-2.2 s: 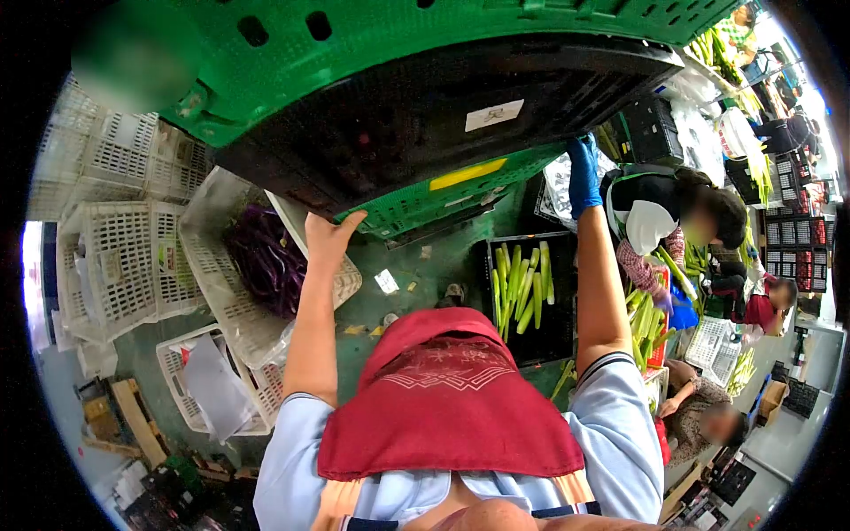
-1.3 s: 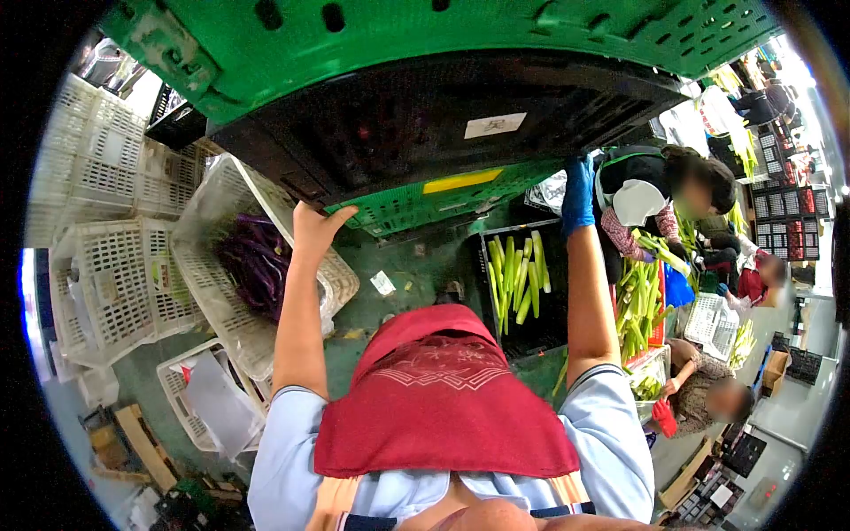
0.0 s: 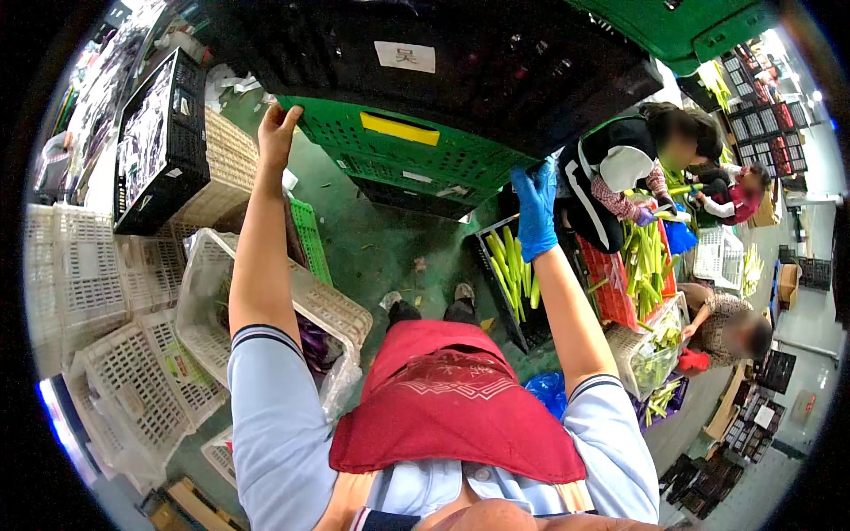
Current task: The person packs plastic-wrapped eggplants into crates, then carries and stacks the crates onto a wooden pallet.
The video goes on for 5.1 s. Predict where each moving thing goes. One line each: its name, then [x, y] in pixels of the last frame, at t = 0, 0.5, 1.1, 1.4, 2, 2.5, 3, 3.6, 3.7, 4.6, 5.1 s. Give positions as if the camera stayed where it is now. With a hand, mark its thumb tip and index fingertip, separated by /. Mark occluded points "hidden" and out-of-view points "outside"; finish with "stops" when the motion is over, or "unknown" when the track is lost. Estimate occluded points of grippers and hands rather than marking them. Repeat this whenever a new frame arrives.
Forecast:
green crate of wrapped eggplants: [677, 24] [629, 52] [381, 73] [355, 129] [461, 181] [575, 300] [668, 488] [727, 415] [727, 424] outside outside
black crate of wrapped eggplants: [438, 64] [430, 84] [388, 200] [382, 258] [443, 307] [464, 399] [446, 419] [518, 387] [532, 394] [466, 508] [453, 503]
stack of green and black crates: [405, 159] [407, 181] [403, 285] [407, 335] [435, 371] [446, 431] [385, 439] [414, 405] [421, 407] [406, 506] [399, 494]
left hand: [299, 106]/[296, 106] [290, 129]/[280, 138] [271, 275]/[251, 264] [305, 348]/[295, 351] [349, 403]/[334, 404] [403, 467]/[377, 461] [453, 516]/[406, 503] outside outside [281, 433]/[288, 407] [301, 472]/[291, 454]
right hand: [510, 174]/[533, 150] [499, 215]/[535, 184] [519, 278]/[537, 245] [536, 273]/[547, 243] [560, 293]/[567, 266] [580, 357]/[591, 337] [601, 419]/[608, 405] [592, 469]/[601, 458] [591, 473]/[601, 463] outside/[506, 528] [530, 513]/[539, 506]

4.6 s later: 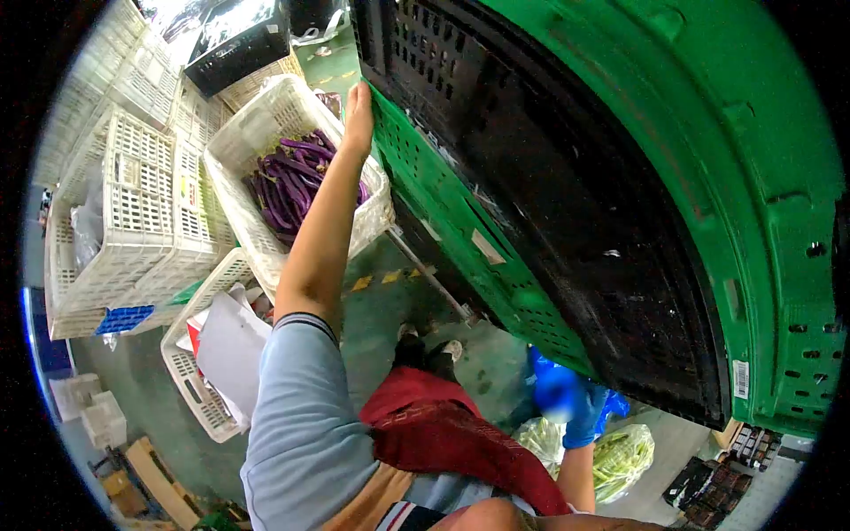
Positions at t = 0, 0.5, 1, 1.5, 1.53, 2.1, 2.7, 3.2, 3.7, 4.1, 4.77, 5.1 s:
green crate of wrapped eggplants: [724, 159] [680, 76] [668, 152] [700, 251] [715, 282] outside outside outside outside outside outside hidden
black crate of wrapped eggplants: [558, 199] [550, 191] [533, 255] [469, 265] [476, 280] [438, 461] [401, 509] outside outside outside outside outside
stack of green and black crates: [465, 246] [455, 264] [472, 324] [377, 315] [377, 321] [364, 456] [362, 506] [316, 524] [276, 530] outside [213, 518] [198, 513]
left hand: [360, 82]/[371, 83] [343, 149]/[339, 136] [348, 287]/[339, 261] [367, 453]/[368, 426] [366, 458]/[373, 434] [306, 429]/[305, 402] [288, 495]/[280, 484] [249, 516]/[240, 507] [211, 518]/[203, 511] [196, 521]/[190, 516] [156, 493]/[153, 484] [147, 502]/[144, 490]
right hand: [574, 383]/[588, 370] [606, 369]/[615, 356] [636, 370]/[641, 359] [504, 423]/[522, 403] [493, 429]/[510, 410] [442, 526]/[458, 521] outside outside outside outside outside outside

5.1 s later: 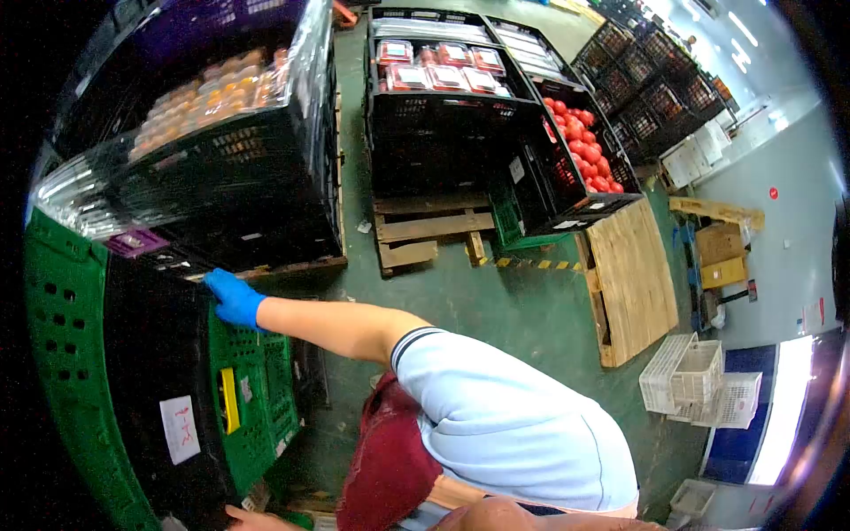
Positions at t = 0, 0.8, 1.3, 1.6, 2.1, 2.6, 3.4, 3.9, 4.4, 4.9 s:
green crate of wrapped eggplants: [66, 358] [215, 512] outside [648, 451] [703, 389] [711, 321] [791, 308] [762, 274] [756, 243] [770, 257]
black crate of wrapped eggplants: [162, 392] [320, 423] [482, 416] [558, 392] [635, 342] [672, 311] [729, 338] stops
stack of green and black crates: [259, 392] [358, 388] [442, 366] [495, 361] [553, 334] [592, 322] [566, 296] stops
left hand: [222, 505]/[228, 513] [403, 530]/outside [544, 487]/[531, 501] [605, 453]/[594, 468] [664, 399]/[664, 410] [695, 367]/[698, 376] [722, 334]/[719, 344] [721, 327]/[718, 335] [825, 351]/[818, 335] [811, 271]/[807, 267]
right hand: [219, 304]/[206, 283] [401, 308]/[386, 280] [519, 284]/[507, 256] [584, 273]/[574, 249] [636, 257]/[631, 240] [670, 250]/[671, 236] [809, 253]/[808, 258] [798, 221]/[795, 216] [788, 210]/[786, 212] [772, 208]/[771, 211]

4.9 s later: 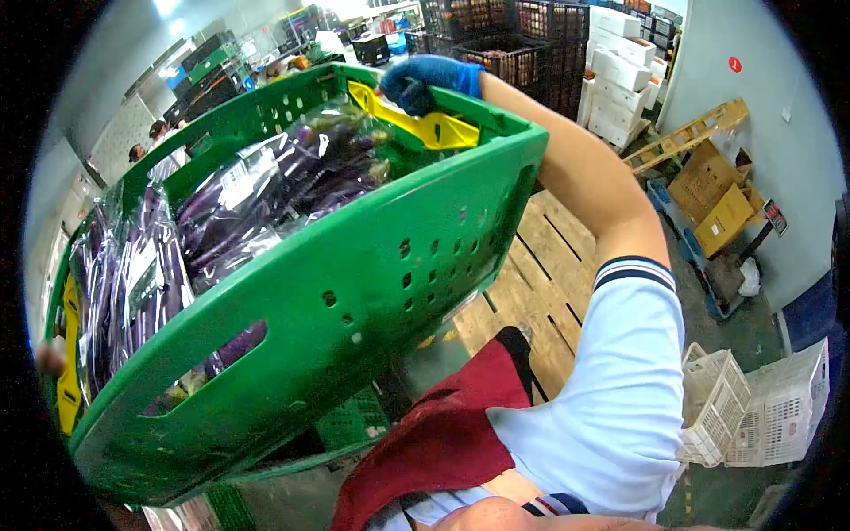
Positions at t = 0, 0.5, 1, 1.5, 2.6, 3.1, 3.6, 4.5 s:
green crate of wrapped eggplants: [286, 279] [498, 95] [515, 143] [501, 166] [501, 227] [497, 232] stops
left hand: [73, 346]/[85, 339] [293, 43]/[299, 55] [407, 154]/[406, 158] [433, 165]/[431, 171] [451, 256]/[450, 258] [447, 251]/[447, 262] stops
right hand: [378, 83]/[381, 95] [584, 83]/[591, 91] [606, 135]/[607, 136] [602, 166]/[604, 171] [552, 205]/[555, 205] [554, 207]/[562, 211] stops

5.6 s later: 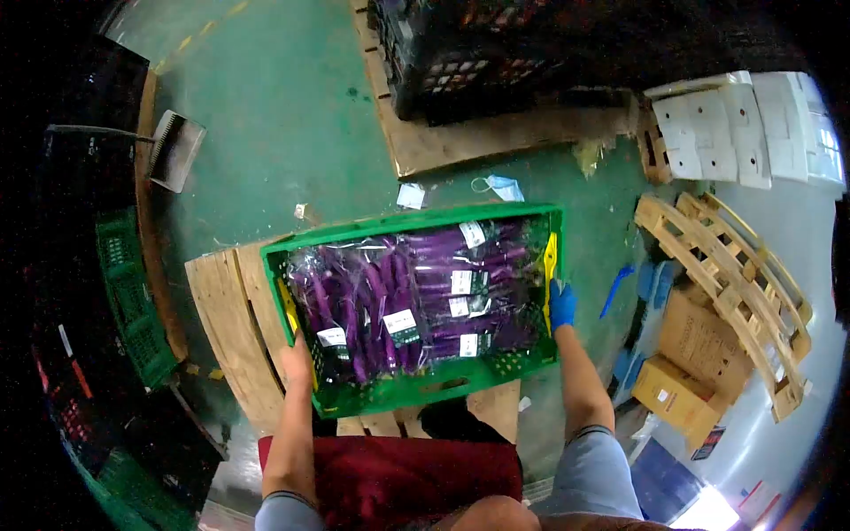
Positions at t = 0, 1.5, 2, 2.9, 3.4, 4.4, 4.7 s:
green crate of wrapped eggplants: [418, 305] [417, 309] [418, 307] [412, 301] [424, 296] [396, 303] [396, 303]
left hand: [299, 328]/[301, 347] [298, 332]/[298, 348] [290, 311]/[284, 312] [289, 311]/[281, 311] [296, 343]/[285, 321] [254, 486]/[253, 471] outside
right hand: [552, 284]/[558, 289] [552, 274]/[555, 270] [555, 273]/[555, 273] [583, 340]/[591, 333] [521, 364]/[526, 355] [489, 480]/[483, 479] outside

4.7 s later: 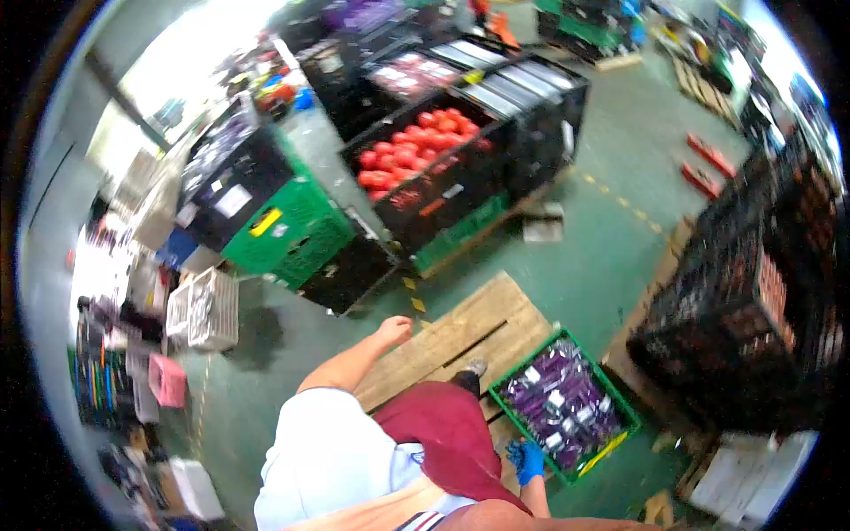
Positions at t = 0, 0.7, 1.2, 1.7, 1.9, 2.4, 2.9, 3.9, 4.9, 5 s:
black crate of wrapped eggplants: [232, 179] [232, 179] [234, 177] [231, 174] [227, 177] [224, 182] [223, 199] [212, 208] [292, 203] [292, 204]
left hand: [410, 326]/[412, 323] [176, 228]/[164, 218] [182, 218]/[178, 214] [180, 228]/[173, 224] [177, 235]/[172, 229] [177, 240]/[173, 234] [163, 264]/[163, 257] [158, 284]/[154, 277] [199, 175]/[197, 176] [194, 179]/[193, 181]
right hand: [525, 442]/[520, 443] [226, 217]/[228, 223] [216, 165]/[216, 170] [216, 171]/[213, 180] [212, 173]/[211, 182] [203, 181]/[195, 189] [195, 222]/[195, 231] [168, 217]/[160, 221] [244, 193]/[247, 215] [250, 184]/[252, 201]

